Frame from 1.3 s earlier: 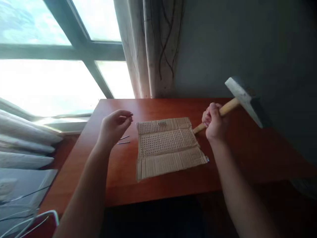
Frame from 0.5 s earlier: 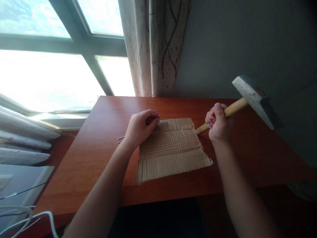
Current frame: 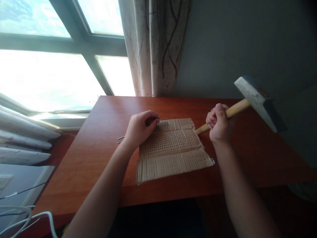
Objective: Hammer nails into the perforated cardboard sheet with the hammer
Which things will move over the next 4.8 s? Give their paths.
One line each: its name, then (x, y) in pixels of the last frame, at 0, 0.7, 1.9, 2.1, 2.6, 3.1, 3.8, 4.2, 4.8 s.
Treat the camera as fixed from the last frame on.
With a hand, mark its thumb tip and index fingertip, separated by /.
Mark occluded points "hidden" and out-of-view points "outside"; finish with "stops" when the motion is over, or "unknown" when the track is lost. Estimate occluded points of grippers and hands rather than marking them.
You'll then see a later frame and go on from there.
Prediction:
wooden-handled hammer: (235, 110) (235, 110) (197, 112) (191, 114) (181, 115) (183, 114) (180, 117) stops
right hand: (218, 104)/(217, 119) (219, 103)/(217, 118) (188, 116)/(199, 123) (181, 120)/(195, 126) (174, 120)/(190, 126) (177, 120)/(190, 125) (174, 122)/(186, 128) stops

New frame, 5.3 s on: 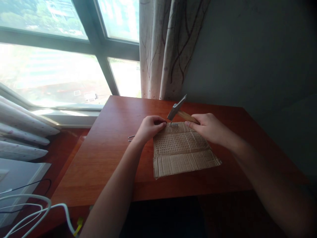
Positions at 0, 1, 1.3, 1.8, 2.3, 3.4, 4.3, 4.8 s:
wooden-handled hammer: (192, 120) (218, 114) (238, 118) (240, 114) (230, 106) (234, 106) (233, 106) (237, 107)
metal nail: (131, 137) (131, 137) (131, 137) (131, 137) hidden (155, 121) (171, 121) (171, 122)
left hand: (166, 125)/(168, 124) (167, 124)/(167, 125) (166, 125)/(167, 125) (166, 125)/(167, 124) (154, 117)/(153, 116) (153, 120)/(150, 117) (168, 121)/(167, 121) (168, 122)/(167, 123)
right hand: (185, 123)/(196, 129) (207, 111)/(212, 119) (226, 109)/(221, 118) (228, 104)/(221, 115) (221, 100)/(218, 111) (226, 100)/(221, 111) (223, 100)/(219, 112) (227, 101)/(223, 112)

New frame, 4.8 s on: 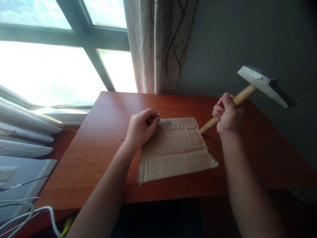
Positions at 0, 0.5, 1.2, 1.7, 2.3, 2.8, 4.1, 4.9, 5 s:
wooden-handled hammer: (239, 100) (238, 100) (238, 100) (231, 98) (197, 111) (188, 111) (185, 115) (182, 118) (181, 119)
right hand: (226, 92)/(222, 106) (225, 93)/(221, 106) (226, 93)/(222, 107) (218, 92)/(216, 106) (185, 114)/(198, 122) (178, 115)/(192, 122) (177, 119)/(189, 126) (174, 122)/(184, 128) (174, 123)/(184, 129)

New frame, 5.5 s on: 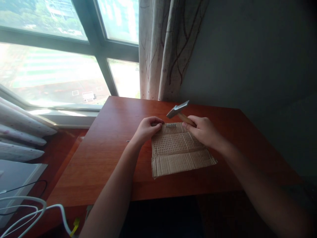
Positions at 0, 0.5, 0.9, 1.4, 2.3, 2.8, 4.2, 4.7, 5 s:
wooden-handled hammer: (189, 122) (228, 115) (238, 115) (237, 119) (239, 119) (241, 118) (236, 118) (200, 120) (193, 120)
metal nail: (128, 141) (128, 141) (128, 141) (136, 135) (157, 120) (167, 123) stops
left hand: (162, 126)/(164, 124) (162, 126)/(164, 125) (160, 121)/(159, 119) (136, 136)/(137, 135) (154, 118)/(153, 115) (165, 122)/(165, 120) (165, 123)/(166, 123) stops
right hand: (182, 125)/(190, 131) (217, 107)/(216, 118) (226, 109)/(224, 119) (223, 113)/(223, 123) (225, 113)/(225, 123) (227, 113)/(225, 124) (221, 112)/(223, 123) (191, 124)/(194, 125) (188, 123)/(196, 131)

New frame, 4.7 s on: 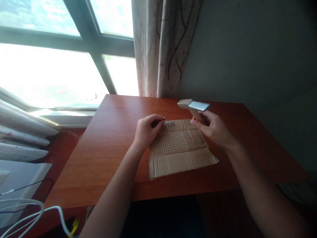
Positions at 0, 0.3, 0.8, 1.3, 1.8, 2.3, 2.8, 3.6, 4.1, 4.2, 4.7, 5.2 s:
wooden-handled hammer: (199, 117) (192, 117) (187, 114) (188, 114) (181, 118) (184, 117) (181, 120) (212, 119) (200, 126) (200, 126) (199, 127) (199, 139)
right hand: (190, 121)/(194, 122) (186, 120)/(196, 128) (180, 117)/(191, 125) (180, 116)/(190, 125) (177, 121)/(185, 128) (179, 120)/(186, 127) (177, 122)/(184, 129) (206, 119)/(211, 117) (197, 125)/(198, 121) (196, 125)/(196, 121) stops

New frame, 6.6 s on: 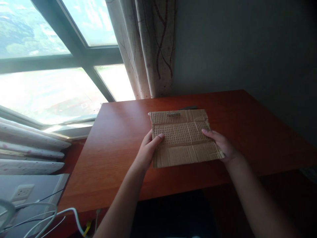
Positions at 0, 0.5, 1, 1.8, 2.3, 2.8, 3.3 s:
perforated cardboard sheet: (183, 136) (221, 115) (216, 113) stops
left hand: (165, 134)/(166, 130) (204, 114)/(204, 113) (194, 109)/(194, 108) (167, 125)/(169, 126) stops

